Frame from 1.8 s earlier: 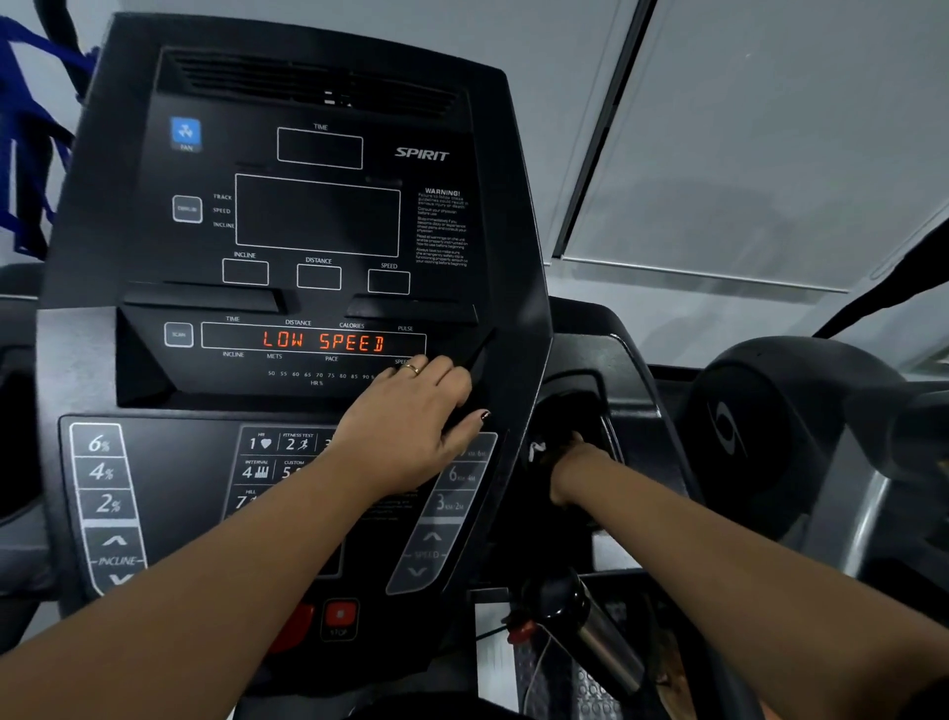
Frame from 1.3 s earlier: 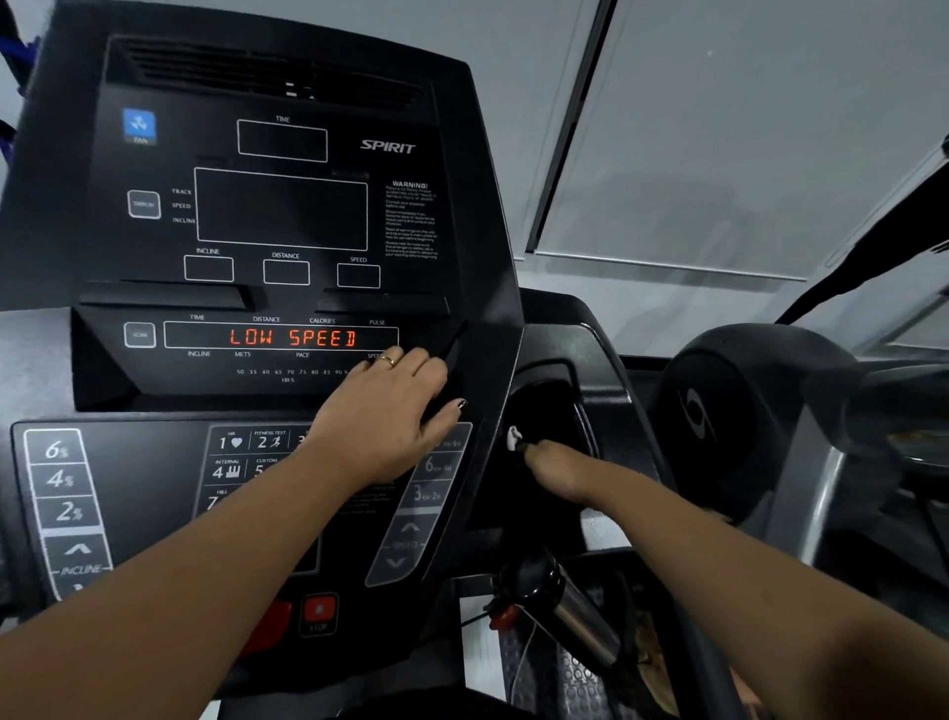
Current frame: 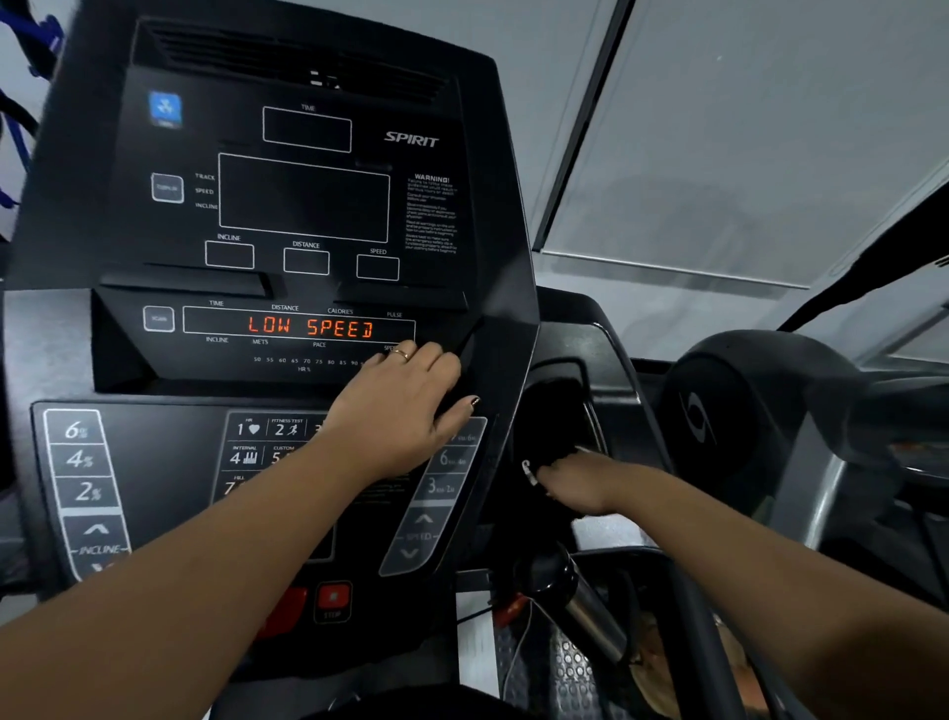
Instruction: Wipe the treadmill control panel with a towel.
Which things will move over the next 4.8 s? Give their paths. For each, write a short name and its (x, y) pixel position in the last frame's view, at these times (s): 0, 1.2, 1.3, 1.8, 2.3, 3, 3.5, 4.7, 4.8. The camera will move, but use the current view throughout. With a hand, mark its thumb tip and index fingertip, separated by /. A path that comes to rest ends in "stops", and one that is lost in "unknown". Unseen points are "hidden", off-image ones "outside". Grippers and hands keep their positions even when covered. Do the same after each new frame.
dark towel with white stripes: (540, 487) (591, 487) (605, 486) (616, 503) (519, 473) (531, 456) (536, 451) (573, 391) (549, 387)
right hand: (547, 465)/(550, 483) (580, 516)/(565, 494) (604, 518)/(580, 473) (598, 531)/(588, 478) (515, 440)/(497, 440) (549, 478)/(547, 462) (545, 461)/(542, 448) (594, 377)/(591, 367) (559, 393)/(552, 379)

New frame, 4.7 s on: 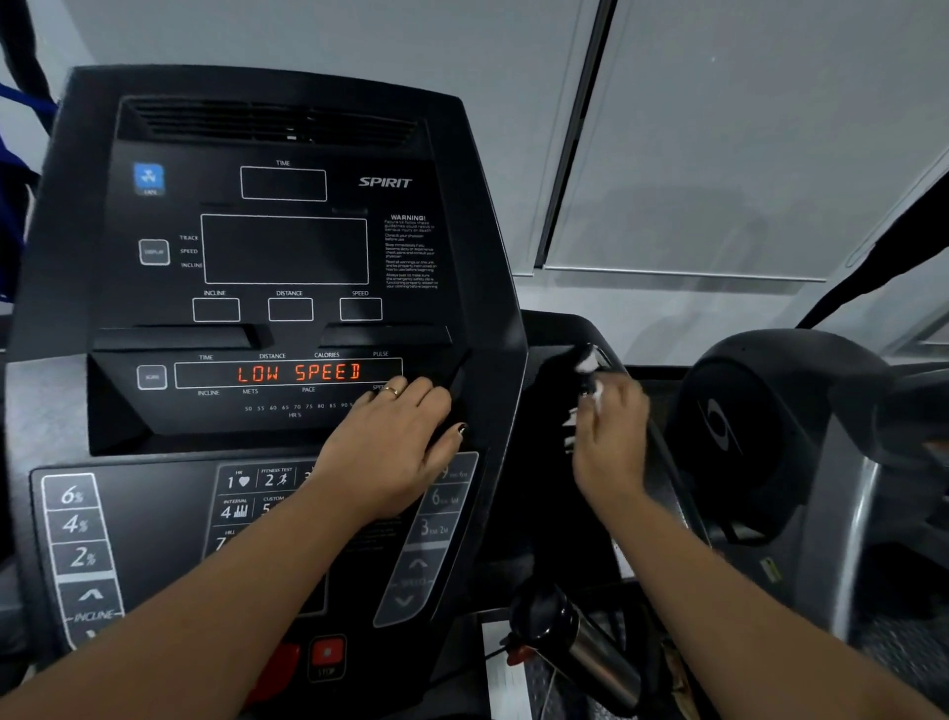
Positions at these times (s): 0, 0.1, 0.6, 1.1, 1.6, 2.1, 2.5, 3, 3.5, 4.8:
dark towel with white stripes: (571, 416) (546, 412) (545, 421) (603, 394) (560, 394) (538, 398) (584, 451) (613, 467) (619, 413) (627, 436)
right hand: (590, 400)/(587, 389) (556, 418)/(550, 404) (562, 418)/(550, 398) (630, 362)/(624, 341) (580, 389)/(564, 365) (543, 382)/(534, 355) (588, 420)/(587, 403) (642, 464)/(639, 451) (631, 398)/(655, 384) (623, 434)/(642, 385)

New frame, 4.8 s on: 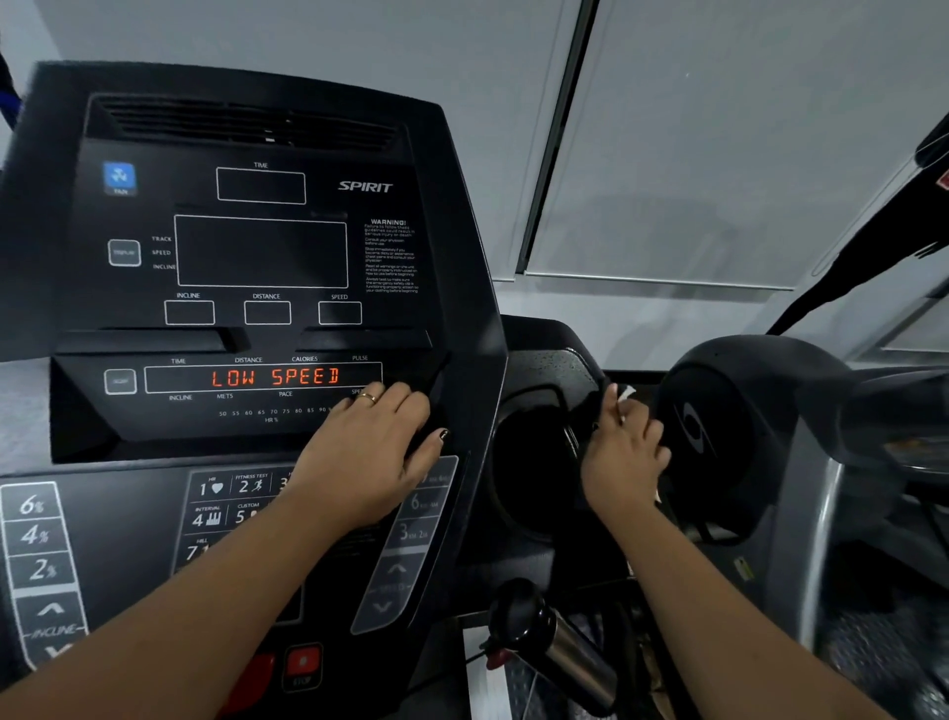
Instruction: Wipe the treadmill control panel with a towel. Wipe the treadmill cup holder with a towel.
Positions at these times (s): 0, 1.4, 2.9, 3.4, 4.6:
dark towel with white stripes: (605, 438) (521, 425) (565, 507) (583, 503) outside
left hand: (438, 428)/(418, 431) (435, 431)/(413, 434) (433, 432)/(410, 431) (429, 424)/(406, 432) outside
right hand: (601, 436)/(618, 388) (542, 433)/(520, 416) (556, 501)/(552, 490) (584, 465)/(552, 465) outside

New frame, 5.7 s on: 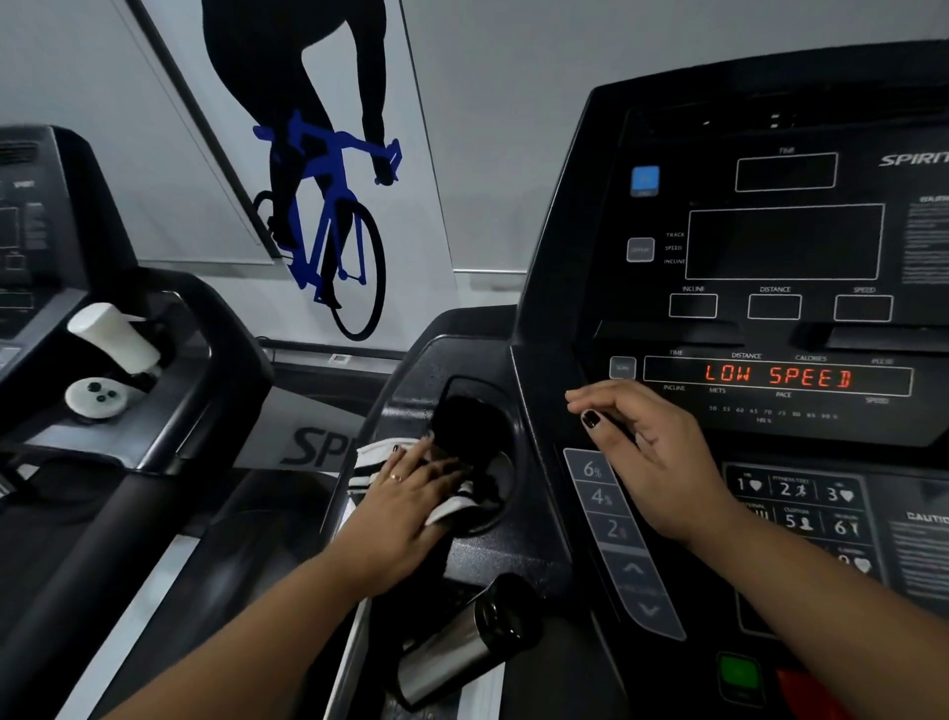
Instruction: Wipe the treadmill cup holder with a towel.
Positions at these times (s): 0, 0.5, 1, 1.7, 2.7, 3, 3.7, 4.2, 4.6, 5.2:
dark towel with white stripes: (408, 482) (482, 490) (482, 497) (494, 497) (470, 527) (508, 521) (511, 524) (519, 518) (507, 503) (499, 514)
left hand: (448, 512)/(466, 469) (523, 467)/(523, 470) (530, 477)/(519, 500) (519, 489)/(514, 477) (526, 557)/(512, 470) (523, 553)/(518, 453) (518, 573)/(506, 459) (548, 540)/(512, 470) (526, 492)/(501, 492) (491, 515)/(490, 510)
right hand: (592, 414)/(567, 407) (594, 405)/(568, 417) (603, 403)/(571, 414) (590, 407)/(563, 428) (592, 409)/(564, 421) (597, 409)/(568, 421) (595, 409)/(568, 422) (591, 411)/(567, 426) (596, 410)/(568, 423) (582, 420)/(565, 417)

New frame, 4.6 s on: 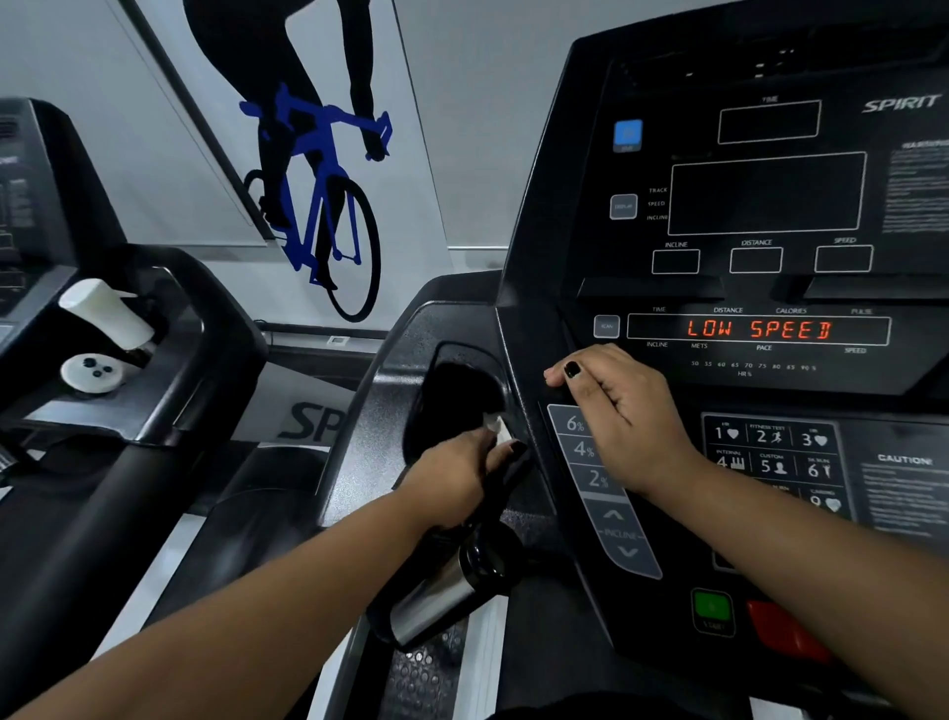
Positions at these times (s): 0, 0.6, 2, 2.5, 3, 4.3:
dark towel with white stripes: (497, 463) (489, 474) (477, 487) (488, 478) (452, 470) (478, 458)
left hand: (515, 451)/(491, 454) (481, 475)/(480, 471) (494, 446)/(504, 423) (499, 450)/(506, 441) (476, 441)/(474, 419) (464, 451)/(477, 417)
right hand: (577, 363)/(551, 379) (564, 373)/(549, 373) (565, 414)/(548, 369) stops

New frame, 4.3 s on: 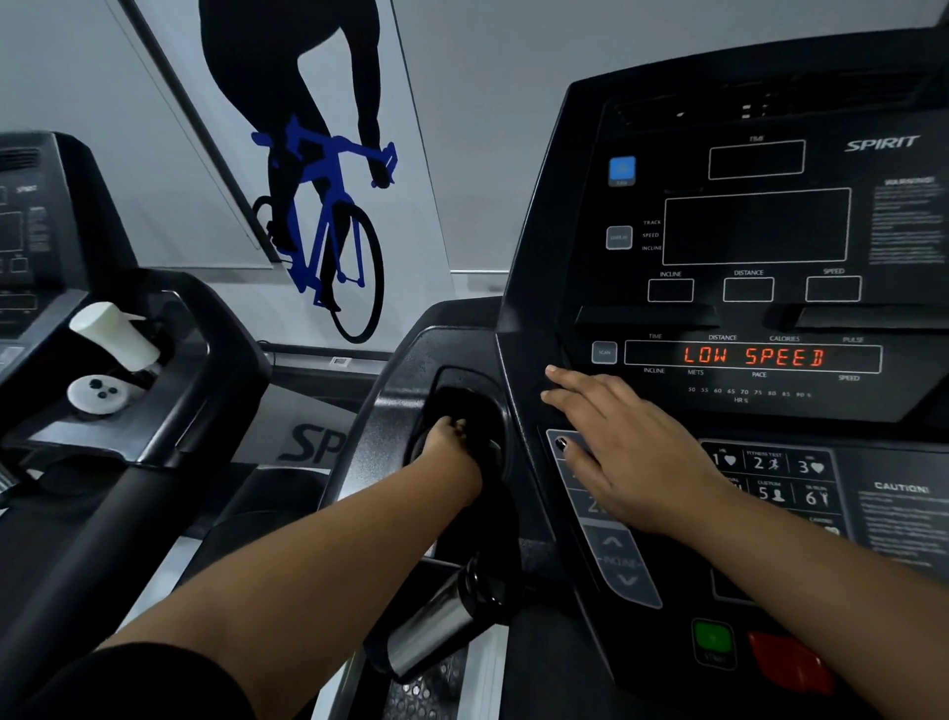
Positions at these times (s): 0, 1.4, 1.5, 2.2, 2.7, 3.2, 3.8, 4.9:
dark towel with white stripes: (477, 482) (466, 511) (470, 505) (488, 513) (414, 448) (406, 440) (465, 382) (431, 383)
left hand: (464, 475)/(478, 440) (475, 470)/(481, 497) (483, 455)/(506, 478) (503, 476)/(491, 481) (430, 462)/(440, 418) (440, 450)/(409, 399) (474, 417)/(486, 354) (466, 382)/(421, 341)

